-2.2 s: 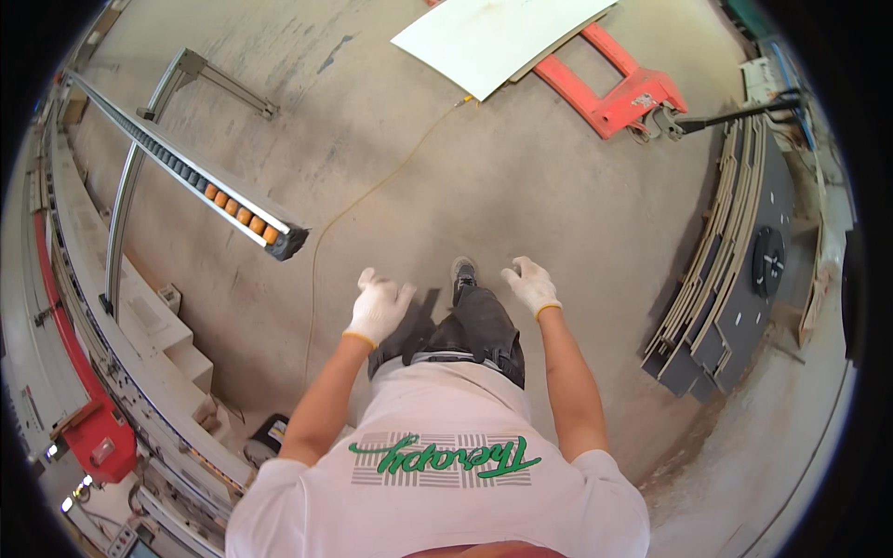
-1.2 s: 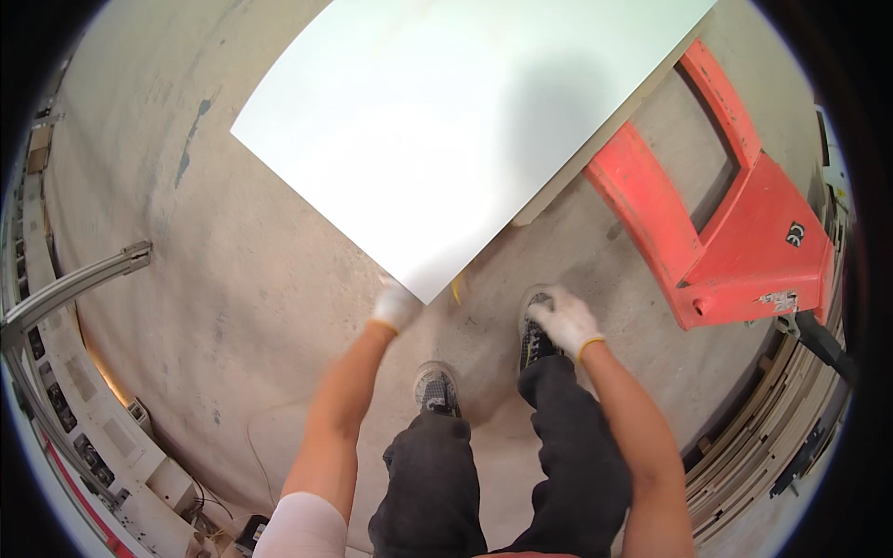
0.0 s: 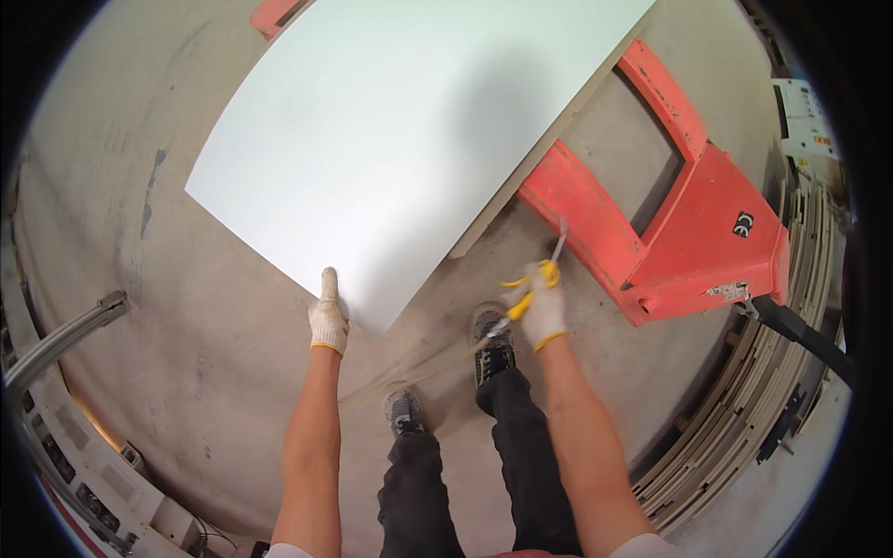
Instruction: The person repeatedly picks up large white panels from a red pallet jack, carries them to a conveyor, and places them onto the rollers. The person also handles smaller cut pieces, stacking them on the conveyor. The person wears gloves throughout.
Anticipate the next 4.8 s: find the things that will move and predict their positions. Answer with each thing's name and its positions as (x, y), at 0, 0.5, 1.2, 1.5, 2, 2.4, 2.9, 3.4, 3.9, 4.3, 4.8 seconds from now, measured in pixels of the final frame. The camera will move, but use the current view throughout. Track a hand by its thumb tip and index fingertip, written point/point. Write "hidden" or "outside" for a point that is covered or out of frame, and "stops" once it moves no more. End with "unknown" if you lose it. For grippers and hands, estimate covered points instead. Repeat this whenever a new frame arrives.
large white panel: (412, 133) (355, 243) outside hidden outside outside hidden outside outside outside outside
left hand: (330, 266)/(344, 288) (320, 369)/(325, 402) outside outside unknown
right hand: (531, 262)/(528, 268) (533, 270)/(520, 277) (494, 481)/(498, 435) outside (453, 369)/(451, 359) (441, 411)/(446, 386) outside outside outside outside unknown

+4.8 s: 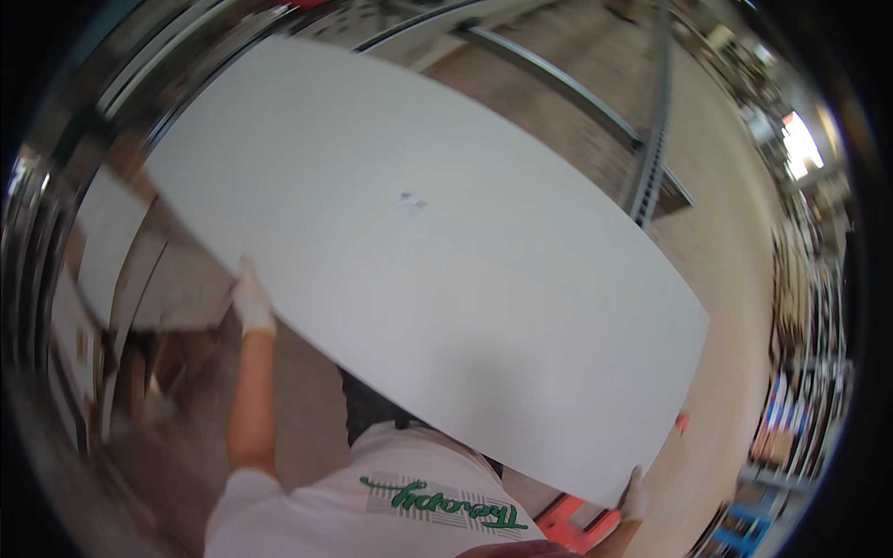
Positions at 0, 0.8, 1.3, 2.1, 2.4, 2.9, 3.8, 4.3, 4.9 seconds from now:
large white panel: (440, 265) (454, 230) (488, 163) (543, 87) (499, 41) outside stops
medium white panel with brown stain: (109, 223) (109, 223) (109, 223) (109, 223) (109, 223) (109, 223) (119, 195) (239, 126) (311, 75)
left hand: (244, 252)/(264, 265) (234, 193)/(232, 225) (285, 128)/(279, 158) (394, 50)/(393, 72) (434, 44)/(425, 59) (147, 262)/(155, 270) (106, 224)/(114, 216) (184, 123)/(197, 136) (263, 70)/(267, 101)
right hand: (639, 468)/(635, 470) (619, 440)/(616, 437) (664, 375)/(660, 374) (693, 274)/(703, 276) (636, 239)/(647, 229) (334, 236)/(329, 214) (135, 198)/(130, 191) (332, 148)/(340, 146) (377, 89)/(384, 92)

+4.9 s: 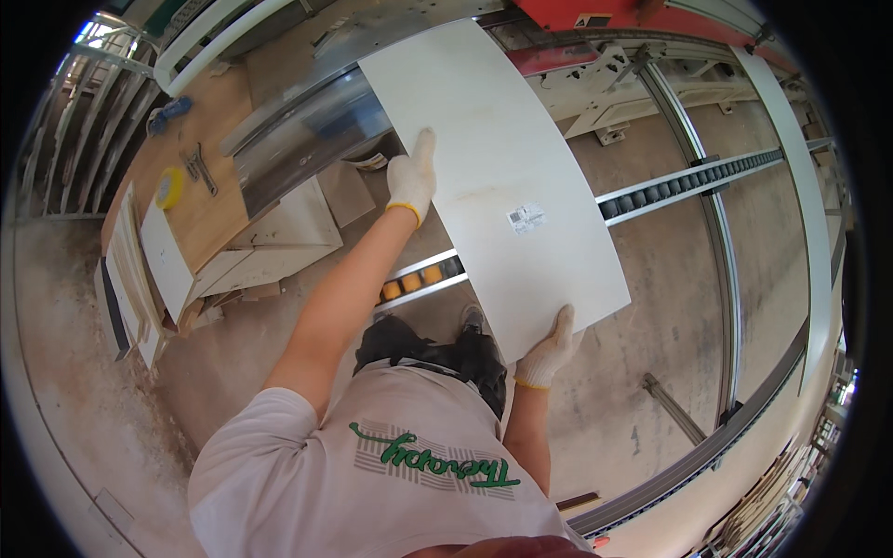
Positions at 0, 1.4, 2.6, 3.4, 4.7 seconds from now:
medium white panel with brown stain: (500, 188) (699, 126) (764, 117) stops
small white panel: (165, 258) (165, 258) (198, 263) (481, 107) (674, 98)
left hand: (431, 129)/(422, 171) (388, 187)/(392, 183) (194, 264)/(210, 250) (433, 111)/(436, 154) (568, 161)/(554, 171)
right hand: (565, 308)/(573, 290) (736, 212)/(744, 243) (267, 282)/(275, 265) (509, 245)/(497, 269) (686, 167)/(683, 174)

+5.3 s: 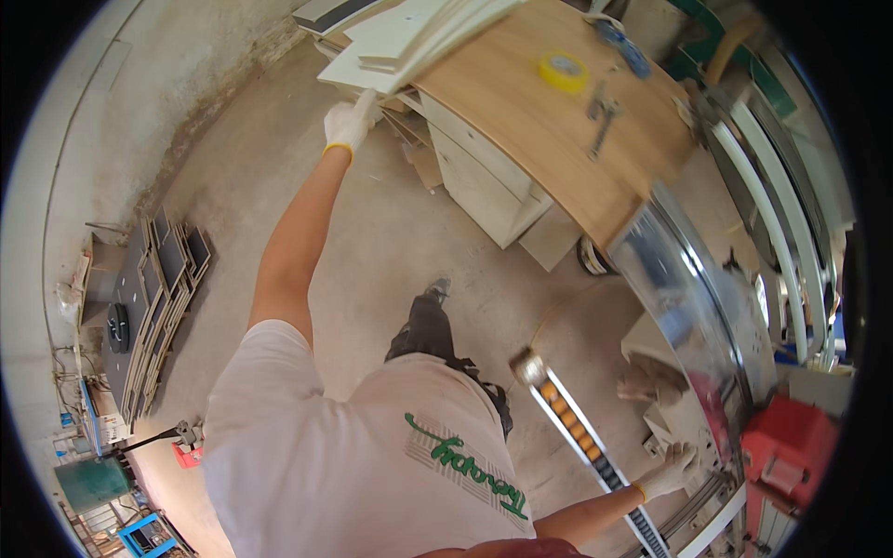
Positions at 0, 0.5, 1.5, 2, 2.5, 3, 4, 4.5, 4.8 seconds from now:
narrow white board: (398, 42) (387, 29) (639, 329) (644, 393) (670, 399) (681, 395) (699, 374) (712, 367) (722, 385)
narrow white board: (407, 36) (412, 29) (624, 350) (642, 379) (649, 391) (661, 392) (679, 394) (693, 390) (705, 407)
narrow white board: (412, 25) (415, 13) (637, 369) (652, 409) (673, 426) (684, 434) (700, 421) (710, 414) (717, 426)
left hand: (382, 90)/(369, 111) (412, 33)/(384, 52) (636, 319)/(628, 331) (630, 328)/(603, 336) (636, 353)/(606, 353) (631, 352)/(607, 349) (633, 348)/(606, 352) (639, 348)/(622, 350) (652, 370)/(638, 365)
right hand: (694, 447)/(695, 446) (450, 59)/(480, 72) (630, 370)/(635, 371) (674, 404)/(667, 405) (673, 434)/(671, 422) (650, 439)/(680, 433) (661, 432)/(687, 431) (667, 425)/(686, 427) (673, 440)/(690, 441)

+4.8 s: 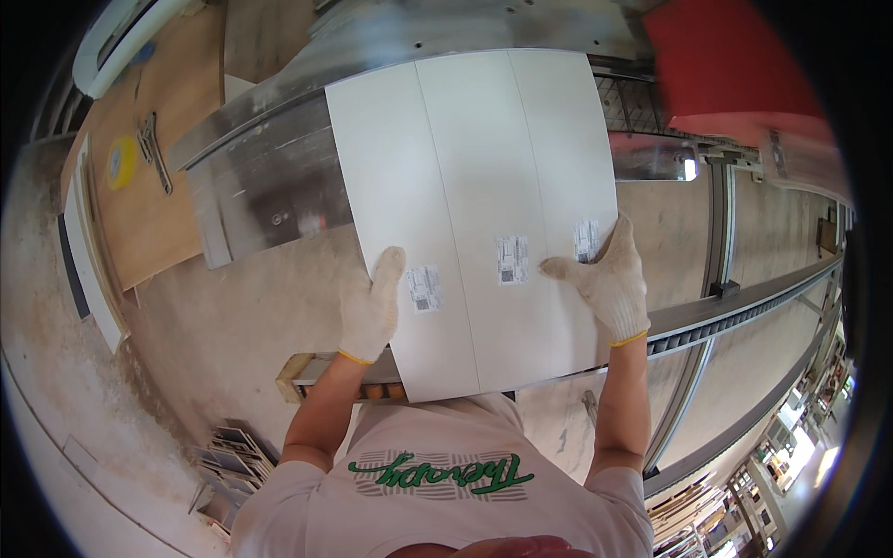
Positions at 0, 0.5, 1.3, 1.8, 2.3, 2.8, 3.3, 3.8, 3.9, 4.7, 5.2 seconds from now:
narrow white board: (402, 230) (678, 225) (741, 272) (794, 351) stops
narrow white board: (495, 223) (681, 234) (739, 237) (802, 344) stops
narrow white board: (572, 209) (716, 235) (760, 236) (810, 336) stops
medium white panel: (88, 251) (88, 251) (88, 251) (88, 251) (88, 251) (92, 262) (105, 274) (247, 368) (327, 388) (636, 315) (700, 308)
left hand: (396, 254)/(399, 250) (567, 216)/(553, 221) (703, 180)/(663, 182) (725, 285)/(696, 261) (132, 318)/(151, 316) (118, 301)/(126, 294) (141, 334)/(149, 324) (191, 230)/(220, 212) (274, 221)/(297, 218) (594, 201)/(565, 201) (696, 199)/(666, 205)
right hand: (550, 265)/(601, 217) (671, 240)/(693, 211) (739, 204)/(755, 206) (677, 343)/(698, 330) (285, 342)/(275, 313) (156, 306)/(163, 287) (154, 288)/(156, 274) (393, 470)/(417, 441) (422, 471)/(441, 447) (604, 414)/(604, 393) (679, 386)/(675, 374)

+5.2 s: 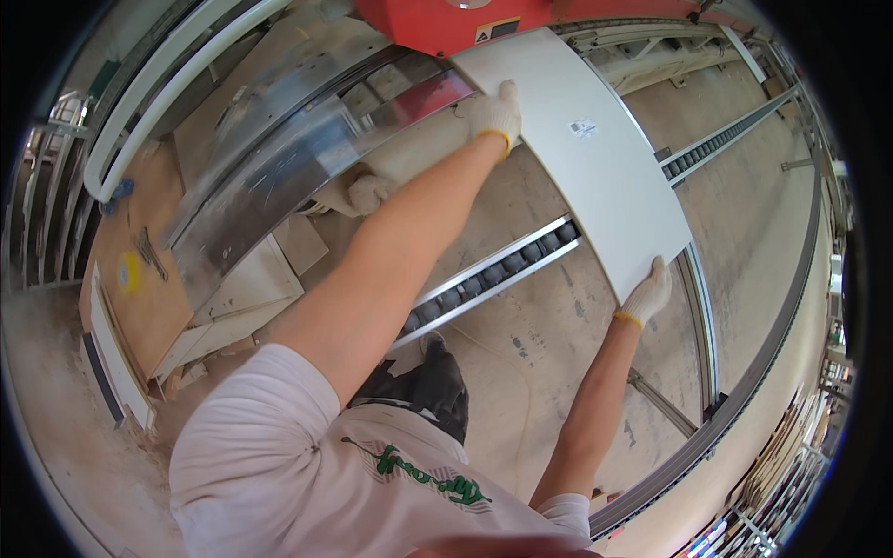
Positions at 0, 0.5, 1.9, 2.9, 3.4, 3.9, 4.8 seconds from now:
medium white panel: (583, 153) (654, 123) (169, 398) hidden hidden hidden hidden
long white panel: (119, 356) (119, 356) (143, 351) (395, 285) (523, 204) (612, 172) (258, 275)
left hand: (508, 82)/(504, 111) (210, 342)/(226, 343) (139, 359)/(162, 367) (348, 192)/(357, 218) (465, 140)/(460, 173) (554, 95)/(538, 115) (143, 361)/(156, 359)
right hand: (662, 258)/(652, 251) (699, 241)/(707, 239) (193, 321)/(223, 319) (452, 369)/(467, 353) (571, 315)/(577, 305) (648, 256)/(644, 252) (253, 251)/(269, 229)

